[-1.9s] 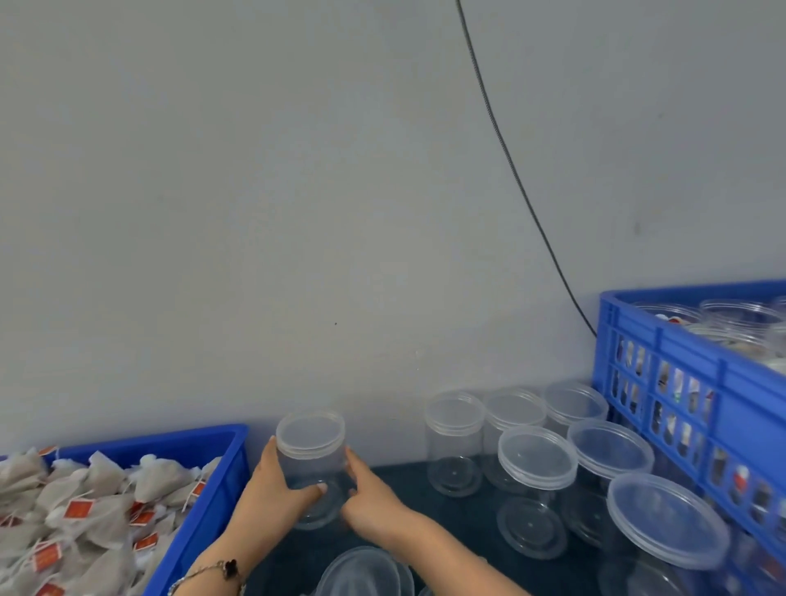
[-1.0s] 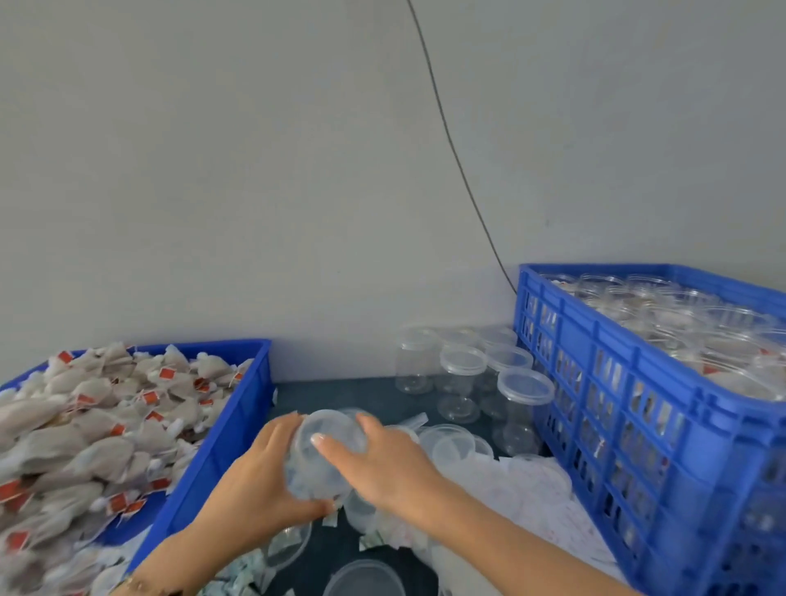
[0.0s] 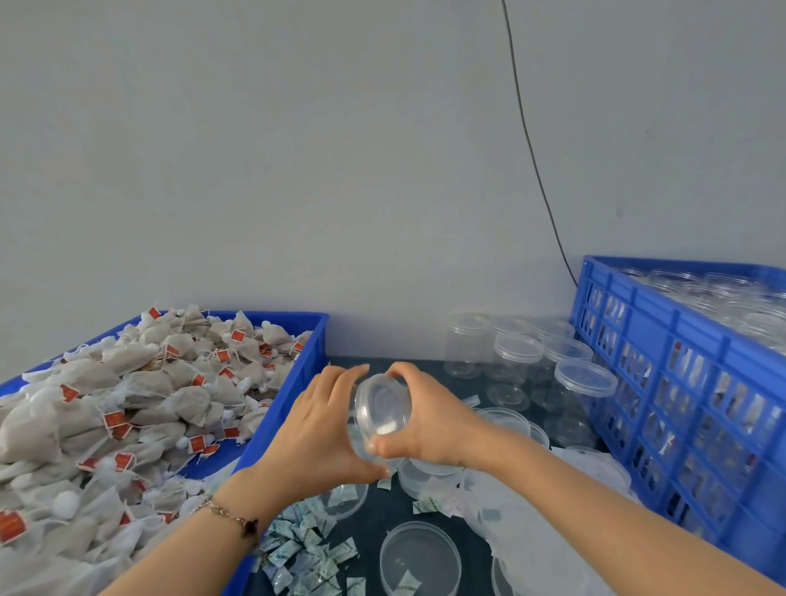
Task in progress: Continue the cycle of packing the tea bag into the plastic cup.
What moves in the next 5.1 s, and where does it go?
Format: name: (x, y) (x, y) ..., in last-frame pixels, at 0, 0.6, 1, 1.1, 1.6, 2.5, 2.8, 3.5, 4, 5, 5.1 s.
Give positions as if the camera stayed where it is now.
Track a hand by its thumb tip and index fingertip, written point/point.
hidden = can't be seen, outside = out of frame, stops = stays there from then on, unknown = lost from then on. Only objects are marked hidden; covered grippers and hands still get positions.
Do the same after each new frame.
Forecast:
clear plastic jar: (371, 430) (379, 438) (388, 440) (391, 445) (388, 459) (366, 471) (362, 470) (359, 458) (343, 429) (349, 447) (333, 461)
translucent plastic lid: (383, 407) (387, 414) (394, 417) (399, 422) (400, 441) (388, 445) (397, 422) (383, 435) (453, 394) hidden hidden
left hand: (391, 471)/(373, 373) (398, 479)/(391, 389) (399, 491)/(399, 404) (404, 496)/(403, 408) (400, 507)/(397, 412) (387, 510)/(387, 423) (394, 477)/(402, 414) (383, 502)/(385, 412) (381, 432)/(355, 376) (287, 357)/(284, 360) (209, 404)/(213, 398)
right hand: (363, 442)/(380, 383) (350, 402)/(382, 383) (359, 419)/(378, 400) (364, 424)/(383, 405) (371, 457)/(380, 380) (378, 493)/(356, 415) (420, 464)/(357, 412) (355, 470)/(363, 399) (419, 420)/(451, 365) (321, 496)/(371, 393) (300, 523)/(353, 397)

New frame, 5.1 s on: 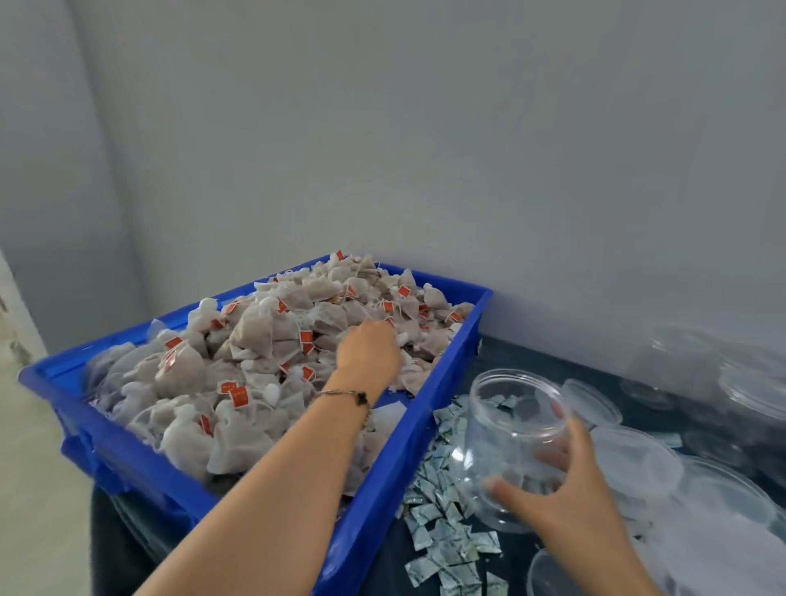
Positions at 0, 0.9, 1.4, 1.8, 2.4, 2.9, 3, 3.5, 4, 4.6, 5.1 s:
clear plastic jar: (511, 450) (491, 419) (490, 419) (484, 427) stops
white tea bag with red tag: hidden hidden (340, 295) (495, 394) (491, 441) (495, 443) (496, 443) hidden hidden hidden hidden
white tea bag with red tag: hidden hidden hidden hidden hidden (375, 315) (391, 289) (487, 433) (483, 437) stops
left hand: (381, 347)/(384, 343) (330, 377)/(327, 365) (348, 314)/(344, 301) (499, 343)/(507, 339) (341, 382)/(342, 354) (362, 320)/(365, 308) (400, 293)/(394, 282) (472, 363)/(499, 354) (333, 414)/(334, 398) (326, 404)/(326, 392) (362, 345)/(364, 341)
right hand: (470, 500)/(540, 387) (453, 450)/(522, 372) (458, 451)/(522, 369) (449, 461)/(509, 377) (448, 460)/(506, 382) (451, 460)/(506, 382) (449, 459)/(508, 376) (453, 457)/(510, 368) (453, 466)/(507, 381) (453, 465)/(508, 376) (453, 465)/(505, 371)

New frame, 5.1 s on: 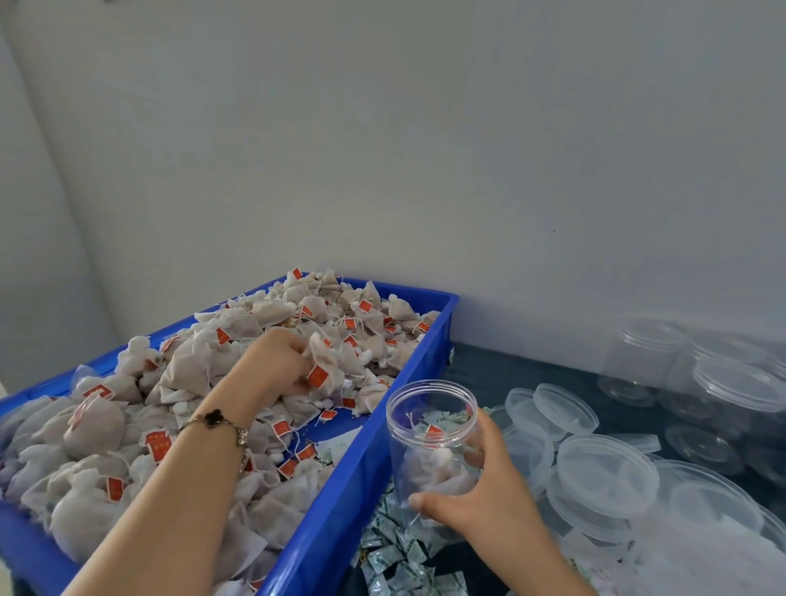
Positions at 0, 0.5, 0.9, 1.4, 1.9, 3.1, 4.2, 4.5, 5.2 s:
clear plastic jar: (434, 455) (436, 456) (436, 457) (434, 458) (432, 460) (424, 462) (452, 452) (514, 425) (501, 427)
white tea bag with red tag: (323, 365) (436, 469) (434, 475) (432, 475) (432, 477) hidden hidden hidden hidden
white tea bag with red tag: hidden hidden hidden hidden (400, 331) (420, 455) (447, 461) hidden hidden
white tea bag with red tag: hidden hidden hidden hidden hidden hidden (448, 425) (509, 404) (499, 406)
left hand: (310, 373)/(312, 367) (413, 374)/(424, 351) (319, 472)/(322, 458) (336, 453)/(327, 450) (390, 324)/(393, 327) (308, 483)/(308, 461) (415, 364)/(424, 359) (419, 490)/(421, 493) (466, 584)/(438, 540)
right hand: (402, 505)/(459, 390) (402, 506)/(454, 404) (408, 502)/(462, 398) (404, 502)/(461, 399) (398, 508)/(460, 396) (399, 517)/(442, 411) (422, 495)/(462, 399) (474, 452)/(532, 371) (470, 451)/(528, 374)

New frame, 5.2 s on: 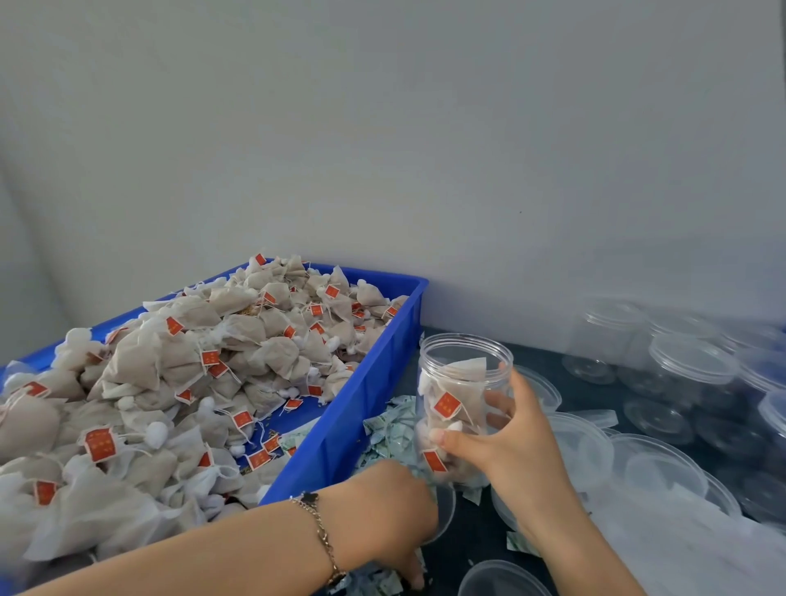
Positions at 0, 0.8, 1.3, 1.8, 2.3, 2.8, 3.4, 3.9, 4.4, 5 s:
clear plastic jar: (462, 409) (487, 404) (433, 428) (469, 425) (780, 530) outside outside hidden hidden hidden
white tea bag with red tag: (459, 388) (485, 381) (432, 404) (473, 397) outside outside hidden hidden hidden hidden
small green-white sachet: hidden (400, 386) (424, 356) (448, 358) (747, 427) outside hidden hidden hidden hidden
left hand: (428, 566)/(401, 524) (406, 398)/(430, 398) (420, 352)/(441, 339) (498, 460)/(468, 354) outside/(718, 384) outside outside unknown
right hand: (430, 434)/(489, 355) (446, 423)/(510, 349) (396, 457)/(447, 368) (451, 498)/(472, 373) outside outside unknown

